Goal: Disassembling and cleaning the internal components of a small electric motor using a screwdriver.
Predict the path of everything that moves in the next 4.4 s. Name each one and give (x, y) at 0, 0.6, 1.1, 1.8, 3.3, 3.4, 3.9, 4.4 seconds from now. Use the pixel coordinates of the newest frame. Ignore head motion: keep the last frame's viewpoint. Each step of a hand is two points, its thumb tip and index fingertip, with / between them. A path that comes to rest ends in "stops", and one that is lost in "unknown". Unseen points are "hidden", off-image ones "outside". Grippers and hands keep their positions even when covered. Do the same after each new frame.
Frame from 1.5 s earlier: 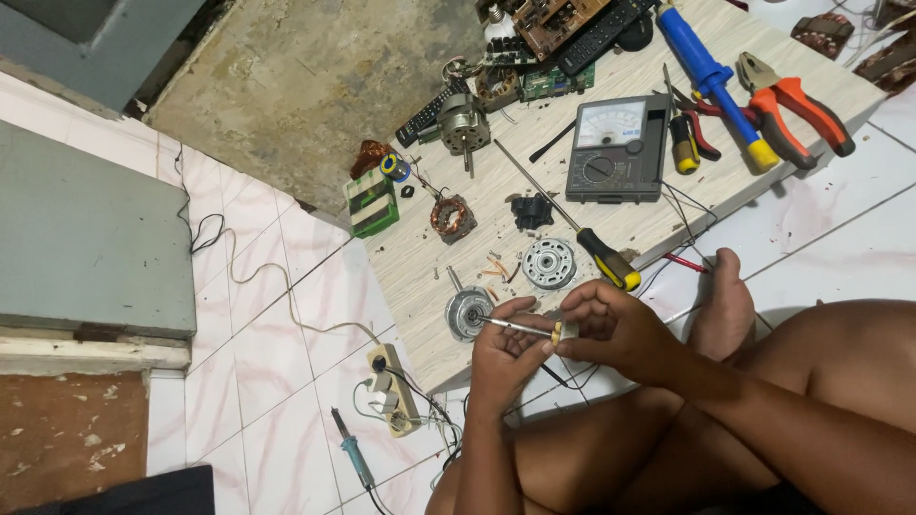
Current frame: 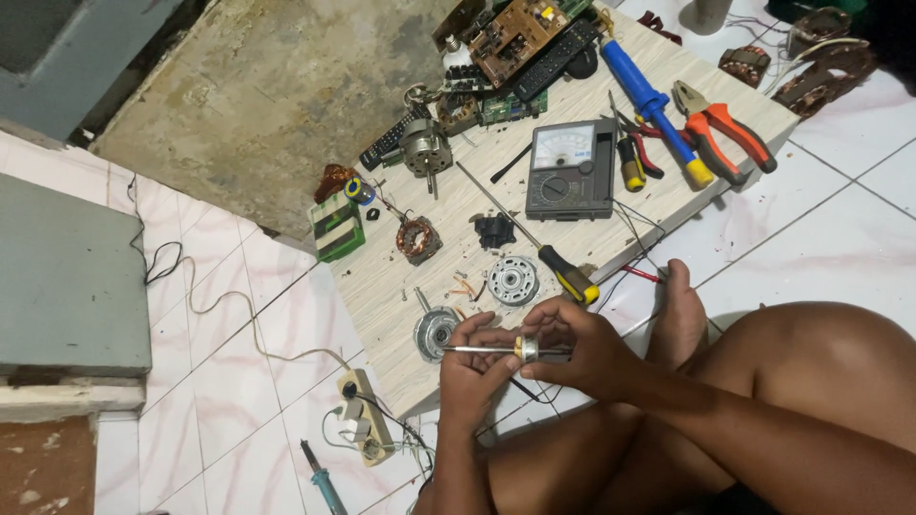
motor rotor with long steel shaft: (525, 349) (527, 350) (525, 352) (524, 351) (525, 335) (524, 335) (498, 335) (448, 325)
left hand: (515, 362)/(491, 316) (517, 364)/(493, 318) (517, 363)/(487, 322) (512, 361)/(482, 329) (528, 361)/(510, 324) (529, 362)/(510, 324) (507, 350)/(494, 324) (465, 331)/(438, 328)
right hand: (529, 380)/(531, 328) (530, 376)/(531, 328) (533, 381)/(529, 328) (530, 377)/(527, 321) (539, 355)/(536, 313) (538, 354)/(536, 313) (529, 345)/(519, 323) (460, 455)/(464, 460)

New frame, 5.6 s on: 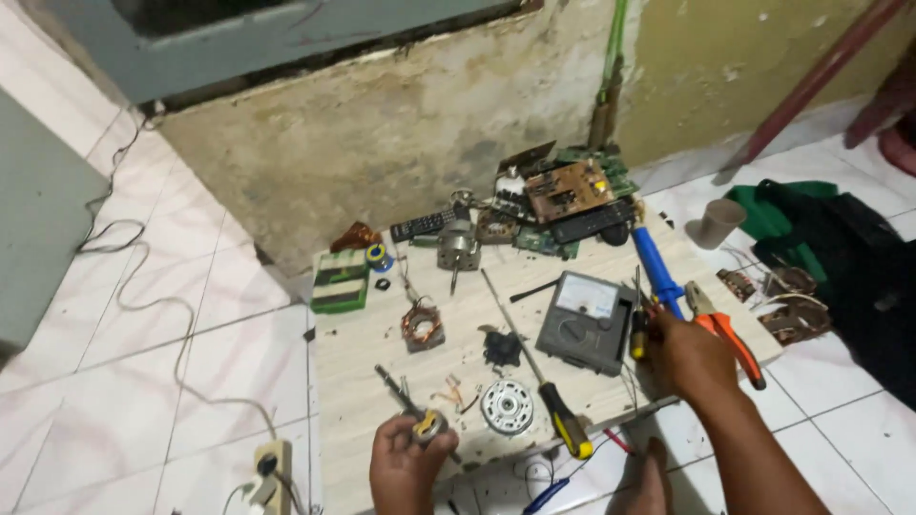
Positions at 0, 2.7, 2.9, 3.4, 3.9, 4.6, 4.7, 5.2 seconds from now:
motor rotor with long steel shaft: (426, 425) hidden (373, 499) (434, 453) (441, 476) (447, 484) (446, 482) (447, 476)
red and black needle-nose pliers: (653, 309) hidden (509, 403) (501, 429) (502, 458) (501, 478) (499, 479) (496, 485)

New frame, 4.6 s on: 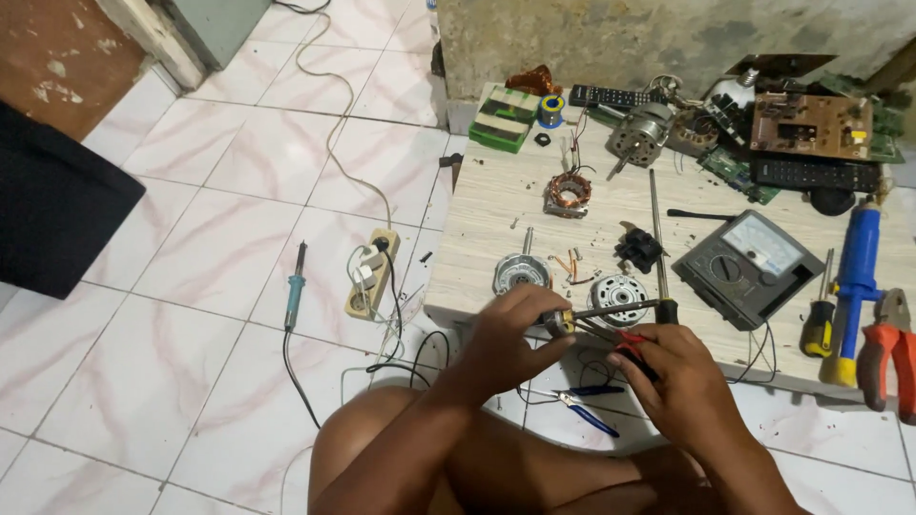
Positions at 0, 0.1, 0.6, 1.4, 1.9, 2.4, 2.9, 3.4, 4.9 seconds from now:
red and black needle-nose pliers: (624, 342) (623, 342) (622, 343) (621, 345) (621, 352) (626, 345) (636, 348) (653, 331) (626, 347)
right hand: (614, 364)/(619, 347) (612, 365)/(619, 349) (618, 363)/(622, 359) (619, 366)/(620, 362) (617, 371)/(622, 363) (623, 363)/(628, 356) (648, 348)/(644, 349) (647, 355)/(647, 339) (618, 367)/(625, 360)

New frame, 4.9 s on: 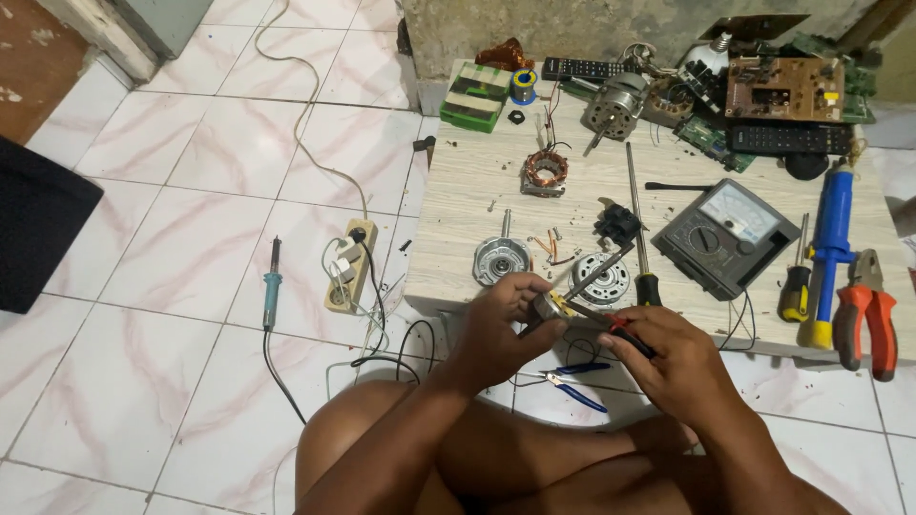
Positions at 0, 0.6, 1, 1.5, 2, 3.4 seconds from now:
red and black needle-nose pliers: (614, 323) (613, 325) (621, 321) (611, 319) (613, 317) (678, 285)
right hand: (607, 345)/(613, 336) (611, 338)/(620, 343) (620, 335)/(631, 342) (601, 330)/(611, 341) (607, 328)/(614, 343) (673, 308)/(689, 303)

